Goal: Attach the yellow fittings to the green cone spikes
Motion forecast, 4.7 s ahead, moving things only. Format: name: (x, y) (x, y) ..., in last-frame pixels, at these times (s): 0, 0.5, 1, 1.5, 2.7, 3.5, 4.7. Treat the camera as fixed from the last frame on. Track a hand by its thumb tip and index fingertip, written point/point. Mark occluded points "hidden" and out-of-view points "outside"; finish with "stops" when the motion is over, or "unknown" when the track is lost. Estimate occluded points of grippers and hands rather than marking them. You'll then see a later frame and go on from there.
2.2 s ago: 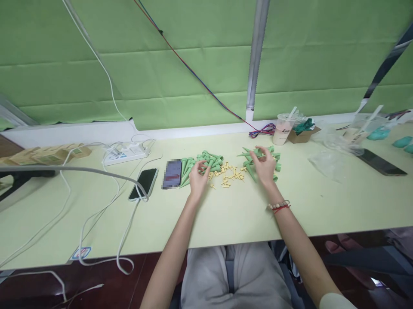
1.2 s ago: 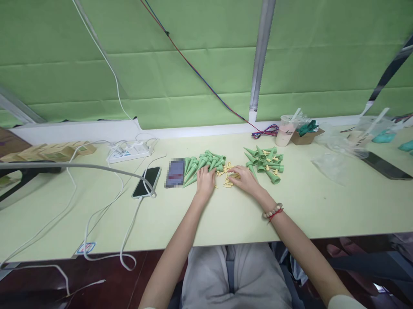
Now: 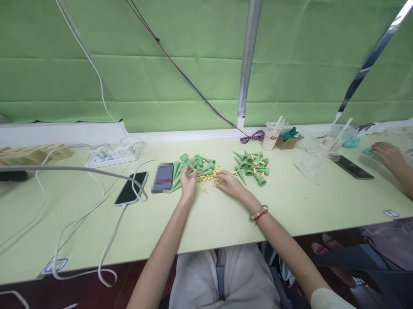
green cone spike: (190, 170) (194, 175) (200, 174) (201, 173) (210, 173) (213, 178) (211, 181)
small yellow fitting: hidden hidden hidden (226, 180) (221, 172) (220, 176) (217, 178)
left hand: (198, 167)/(194, 169) (208, 171)/(197, 172) (211, 171)/(206, 166) (210, 173)/(206, 164) (221, 180)/(211, 164) (226, 186)/(215, 170) (217, 179)/(217, 169)
right hand: (217, 184)/(212, 179) (230, 175)/(224, 176) (233, 184)/(230, 180) (225, 185)/(225, 179) (219, 172)/(220, 170) (217, 177)/(219, 175) (219, 178)/(215, 181)

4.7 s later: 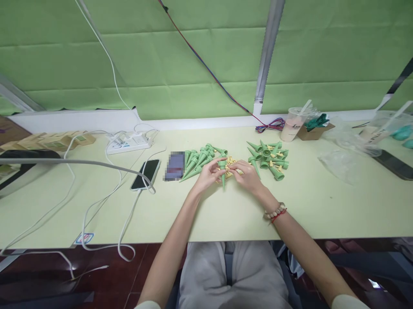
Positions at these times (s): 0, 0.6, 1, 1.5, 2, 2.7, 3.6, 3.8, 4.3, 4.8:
right hand: (230, 169)/(226, 171) (227, 164)/(227, 163) (230, 170)/(226, 171) (228, 167)/(234, 178) (228, 166)/(230, 168) (227, 164)/(233, 177) (230, 169)/(225, 172) (230, 167)/(228, 176) (230, 159)/(235, 175) (230, 167)/(231, 176)

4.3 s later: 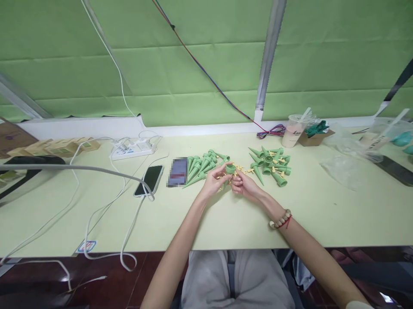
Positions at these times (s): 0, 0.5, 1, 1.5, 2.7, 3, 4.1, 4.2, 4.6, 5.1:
green cone spike: (230, 171) (228, 176) (232, 172) (228, 175) (220, 169) (216, 166) (214, 165) (215, 165) (219, 170) (226, 171)
small yellow fitting: (235, 174) (233, 175) (236, 177) (233, 174) (223, 163) (222, 164) (220, 163) (221, 162) hidden hidden
left hand: (234, 175)/(233, 164) (234, 173)/(232, 164) (235, 177)/(236, 168) (232, 172)/(233, 164) (221, 163)/(220, 165) (222, 164)/(217, 164) (226, 166)/(224, 160) (225, 165)/(225, 159) (221, 162)/(227, 160) (228, 165)/(233, 164)
right hand: (234, 164)/(239, 180) (233, 173)/(235, 181) (234, 169)/(239, 182) (235, 170)/(237, 181) (220, 188)/(216, 191) (225, 184)/(219, 185) (228, 173)/(227, 174) (223, 183)/(224, 182) (228, 172)/(224, 170) (225, 177)/(230, 174)

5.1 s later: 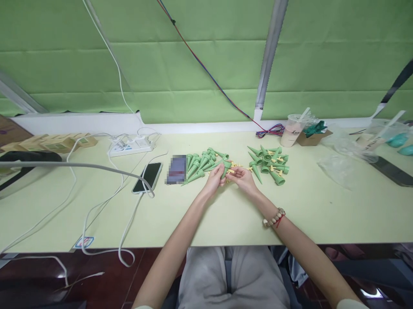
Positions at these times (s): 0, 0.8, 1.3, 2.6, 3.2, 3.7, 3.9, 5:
green cone spike: (225, 169) (214, 166) (215, 167) (221, 167) (223, 167) (222, 168) (226, 167) (222, 170)
left hand: (227, 163)/(232, 163) (212, 157)/(219, 158) (213, 158)/(221, 158) (222, 161)/(227, 160) (224, 163)/(228, 160) (220, 161)/(226, 158) (226, 166)/(230, 161) (221, 162)/(226, 161)
right hand: (224, 175)/(229, 172) (226, 179)/(225, 179) (231, 168)/(229, 166) (230, 169)/(228, 175) (230, 167)/(230, 176) (231, 168)/(228, 170) (232, 167)/(231, 176) (230, 170)/(233, 180)

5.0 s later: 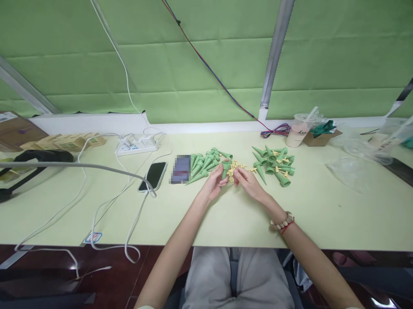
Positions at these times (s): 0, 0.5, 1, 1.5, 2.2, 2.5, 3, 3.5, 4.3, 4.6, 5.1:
left hand: (224, 163)/(230, 161) (223, 161)/(229, 161) (224, 165)/(228, 162) (225, 162)/(232, 163) (225, 161)/(232, 162) (233, 168)/(231, 169) (234, 169)/(228, 173) (236, 171)/(234, 167) (236, 170)/(227, 175) (237, 170)/(234, 168) (232, 165)/(231, 166)
right hand: (234, 170)/(236, 180) (230, 174)/(231, 169) (232, 173)/(233, 178) (230, 176)/(230, 177) (232, 171)/(235, 178) (234, 171)/(237, 179) (234, 169)/(237, 180) (234, 167)/(237, 177) (235, 171)/(239, 181) (236, 166)/(236, 177) (231, 170)/(232, 166)

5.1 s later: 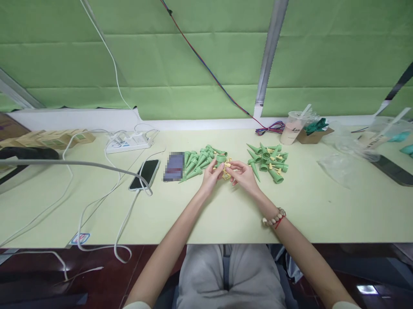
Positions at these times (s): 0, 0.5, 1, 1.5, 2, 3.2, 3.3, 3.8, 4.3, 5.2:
green cone spike: (221, 161) (224, 166) (234, 161) (293, 140) (236, 162) (233, 158) (231, 158) (234, 163) (231, 159) (228, 167)
small yellow fitting: (227, 165) (230, 169) (237, 167) (295, 145) (242, 161) (237, 162) (236, 161) (239, 168) (236, 160) (235, 166)
left hand: (226, 163)/(224, 164) (226, 163)/(224, 170) (225, 164)/(230, 163) (203, 164)/(203, 157) (237, 172)/(240, 171) (233, 169)/(228, 168) (233, 169)/(228, 167) (236, 175)/(234, 180) (237, 171)/(238, 171) (230, 169)/(227, 162)
right hand: (225, 168)/(226, 164) (224, 172)/(229, 170) (228, 165)/(233, 160) (287, 140)/(297, 136) (238, 160)/(233, 152) (238, 160)/(234, 163) (238, 161)/(235, 159) (238, 163)/(240, 171) (240, 159)/(236, 161) (231, 169)/(233, 166)

